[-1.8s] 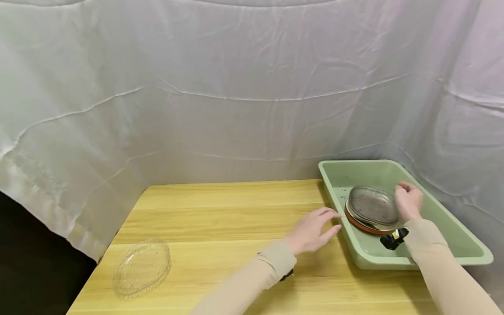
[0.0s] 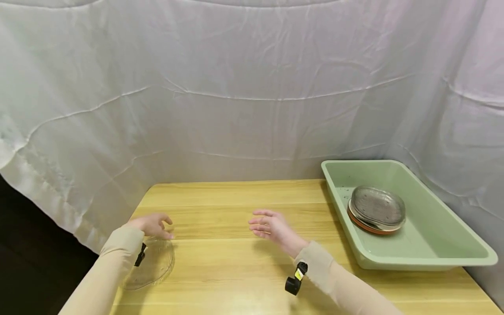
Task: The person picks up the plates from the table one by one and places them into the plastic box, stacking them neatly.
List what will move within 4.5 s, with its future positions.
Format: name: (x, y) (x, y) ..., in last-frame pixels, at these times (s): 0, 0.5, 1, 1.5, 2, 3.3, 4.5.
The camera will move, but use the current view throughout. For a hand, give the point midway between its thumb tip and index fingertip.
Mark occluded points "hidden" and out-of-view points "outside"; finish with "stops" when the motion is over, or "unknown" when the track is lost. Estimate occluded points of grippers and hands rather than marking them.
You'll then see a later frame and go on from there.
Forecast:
clear ribbed oval plate: (149, 264) (149, 264) (153, 266) (184, 262) (217, 248) (267, 216) hidden
left hand: (174, 230) (166, 244) (165, 246) (186, 241) (216, 231) (254, 201) unknown
right hand: (257, 217) (255, 222) (255, 225) (260, 227) (270, 225) (286, 210) unknown

